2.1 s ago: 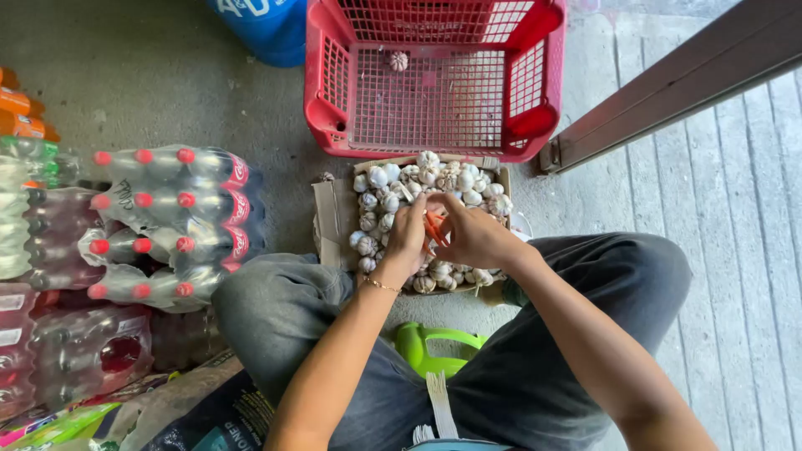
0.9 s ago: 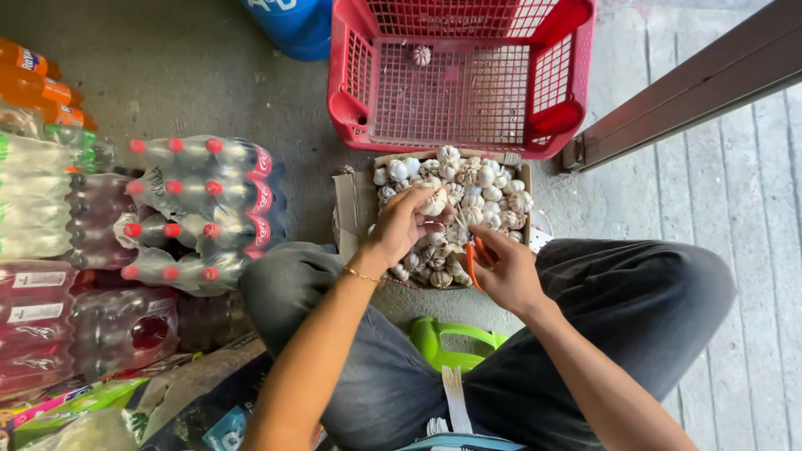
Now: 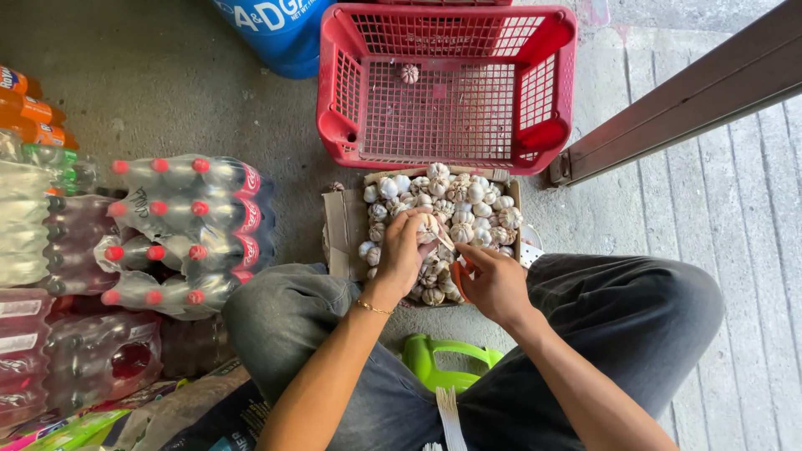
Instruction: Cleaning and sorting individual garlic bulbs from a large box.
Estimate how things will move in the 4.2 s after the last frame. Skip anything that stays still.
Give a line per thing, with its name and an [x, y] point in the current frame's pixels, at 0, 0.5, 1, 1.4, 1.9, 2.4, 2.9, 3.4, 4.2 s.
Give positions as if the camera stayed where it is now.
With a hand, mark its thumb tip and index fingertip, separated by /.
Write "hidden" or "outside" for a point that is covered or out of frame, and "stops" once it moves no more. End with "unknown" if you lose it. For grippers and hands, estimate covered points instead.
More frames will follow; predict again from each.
garlic bulb: [425, 228] [430, 233] [431, 229] [432, 224] [437, 228] [434, 226] [434, 226] [433, 226] [444, 244]
left hand: [417, 217]/[428, 211] [422, 220]/[432, 217] [423, 217]/[430, 221] [422, 215]/[434, 211] [427, 218]/[440, 212] [426, 218]/[435, 210] [433, 219]/[440, 210] [428, 218]/[435, 211] [451, 229]/[451, 237]

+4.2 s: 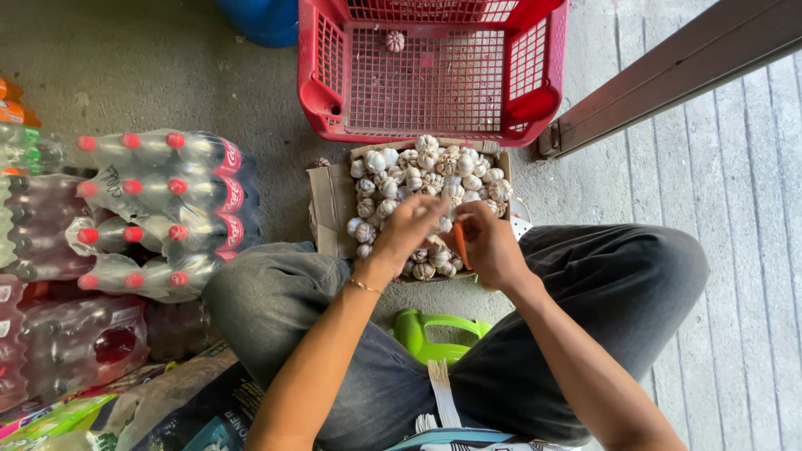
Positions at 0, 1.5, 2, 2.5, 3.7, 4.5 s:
orange-handled scissors: [457, 231] [454, 219] [455, 215] [451, 209] [456, 233] [480, 221]
garlic bulb: [436, 218] [427, 204] [429, 205] [427, 194] [434, 202] [427, 175]
cardboard box of garlic: [427, 209] [444, 218] [434, 219] stops
left hand: [444, 202]/[443, 211] [427, 187]/[446, 201] [427, 179]/[449, 192] [425, 171]/[446, 183] [443, 187]/[460, 198] [420, 170]/[426, 150]
right hand: [445, 237]/[457, 214] [550, 233]/[548, 232] [554, 200]/[603, 178] [483, 238]/[482, 200] [449, 261]/[450, 195] [458, 238]/[474, 211]

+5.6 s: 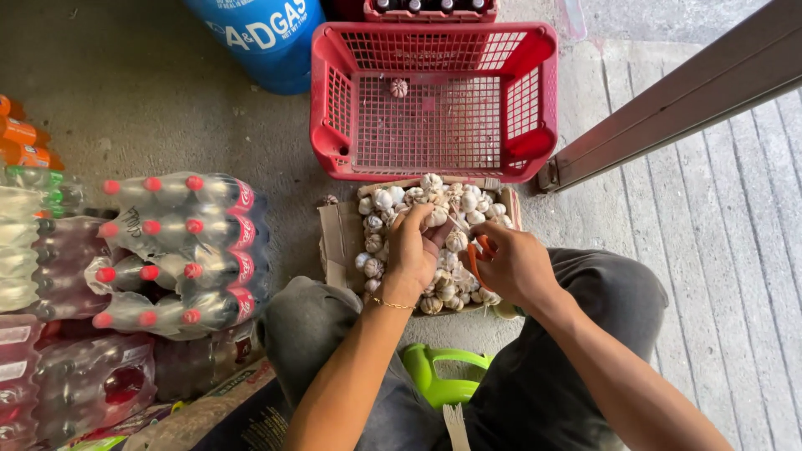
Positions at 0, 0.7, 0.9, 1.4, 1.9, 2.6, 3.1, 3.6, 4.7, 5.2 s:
left hand: [425, 206]/[424, 212] [436, 210]/[430, 203] [437, 208]/[434, 197] [429, 208]/[427, 211] [423, 202]/[418, 207] [434, 211]/[430, 184] [427, 205]/[427, 181] [433, 214]/[430, 184] [442, 221]/[440, 193] [438, 217]/[438, 198]
right hand: [466, 252]/[473, 232] [473, 250]/[484, 232] [464, 256]/[476, 236] [459, 258]/[473, 236] [448, 247]/[461, 227] [456, 247]/[468, 227] [460, 251]/[469, 235] [459, 254]/[465, 241] [455, 253]/[463, 244] [459, 254]/[471, 236]

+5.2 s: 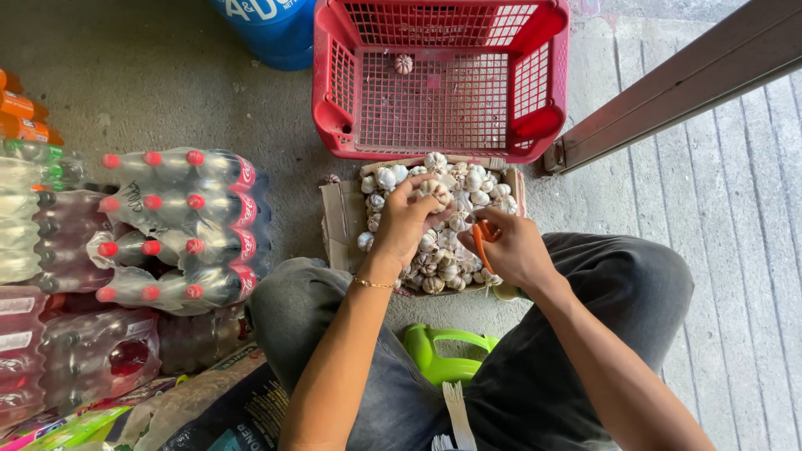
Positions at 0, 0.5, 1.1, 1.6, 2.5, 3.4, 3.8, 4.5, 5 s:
orange-handled scissors: [477, 231] [490, 215] [479, 215] [468, 228] [470, 236] [488, 207] [478, 217] [483, 217] [497, 202]
garlic bulb: [432, 195] [436, 203] [437, 206] [430, 190] [426, 196] [443, 212] [431, 190] [426, 188] [444, 205]
left hand: [439, 199]/[439, 180] [445, 208]/[450, 184] [447, 212]/[448, 194] [435, 196]/[430, 176] [435, 205]/[438, 174] [448, 223]/[456, 204] [435, 196]/[439, 177] [435, 196]/[435, 173] [454, 216]/[455, 194]
right hand: [459, 238]/[473, 220] [466, 226]/[477, 219] [467, 219]/[478, 201] [451, 237]/[469, 222] [455, 247]/[470, 230] [466, 219]/[477, 192] [458, 230]/[470, 208] [461, 226]/[476, 212] [471, 213]/[484, 192]

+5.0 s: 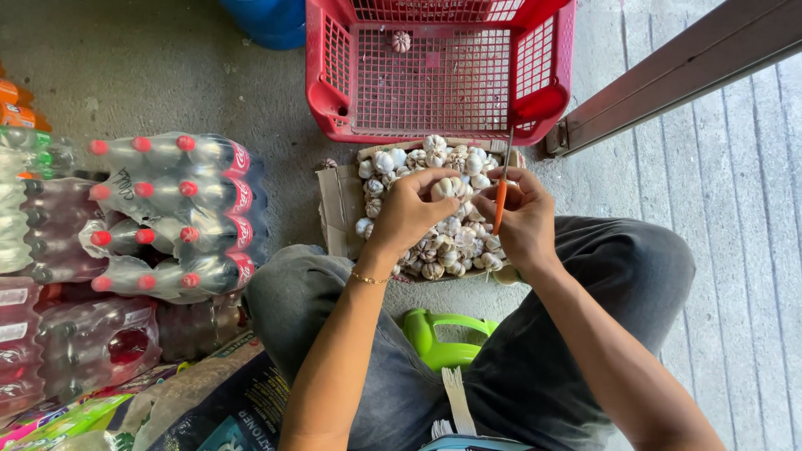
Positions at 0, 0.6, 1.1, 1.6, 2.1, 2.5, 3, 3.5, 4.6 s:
orange-handled scissors: [503, 187] [471, 214] [493, 191] [506, 186] [479, 203] [472, 216] [472, 218] [472, 222] [484, 207]
garlic bulb: [447, 190] [426, 167] [440, 178] [452, 189] [433, 178] [424, 164] [426, 166] [428, 170] [436, 170]
left hand: [458, 201]/[459, 178] [435, 174]/[431, 156] [453, 191]/[452, 163] [462, 204]/[462, 176] [444, 187]/[444, 165] [427, 173]/[425, 147] [430, 179]/[432, 143] [426, 179]/[433, 143] [446, 183]/[435, 161]
right hand: [476, 198]/[489, 177] [453, 224]/[466, 207] [468, 205]/[477, 184] [479, 195]/[491, 174] [466, 215]/[485, 188] [457, 226]/[470, 206] [455, 228]/[470, 209] [460, 228]/[467, 218] [467, 215]/[483, 186]

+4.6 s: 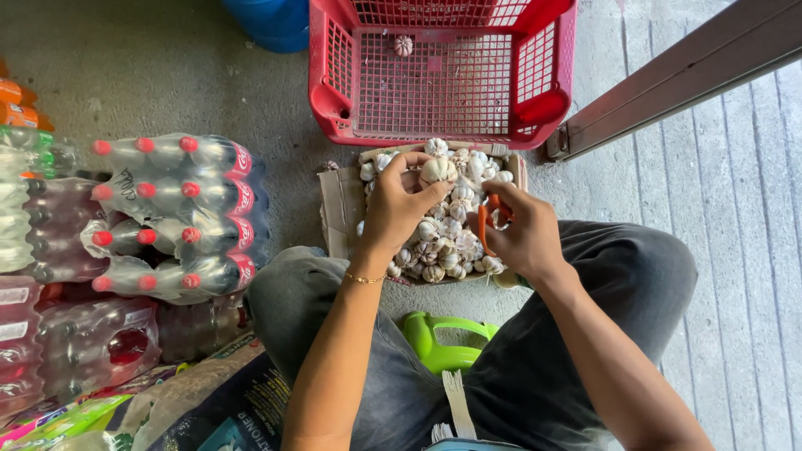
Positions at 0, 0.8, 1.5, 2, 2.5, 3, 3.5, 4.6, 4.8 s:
orange-handled scissors: [485, 209] [482, 211] [499, 200] [494, 201] [484, 213] [484, 214] [480, 216] [488, 210] [490, 213]
garlic bulb: [437, 172] [434, 170] [454, 190] [448, 180] [445, 176] [445, 175] [440, 164] [445, 177] [447, 178]
left hand: [447, 185]/[436, 163] [446, 185]/[439, 159] [465, 206]/[466, 178] [454, 195]/[454, 165] [444, 184]/[452, 160] [450, 191]/[453, 154] [456, 185]/[441, 142] [456, 196]/[451, 160] [458, 195]/[457, 161]
right hand: [469, 217]/[485, 188] [466, 221]/[480, 198] [474, 205]/[485, 179] [484, 203]/[496, 182] [467, 220]/[481, 202] [465, 222]/[482, 212] [463, 225]/[481, 204] [473, 217]/[488, 195] [475, 220]/[487, 201]

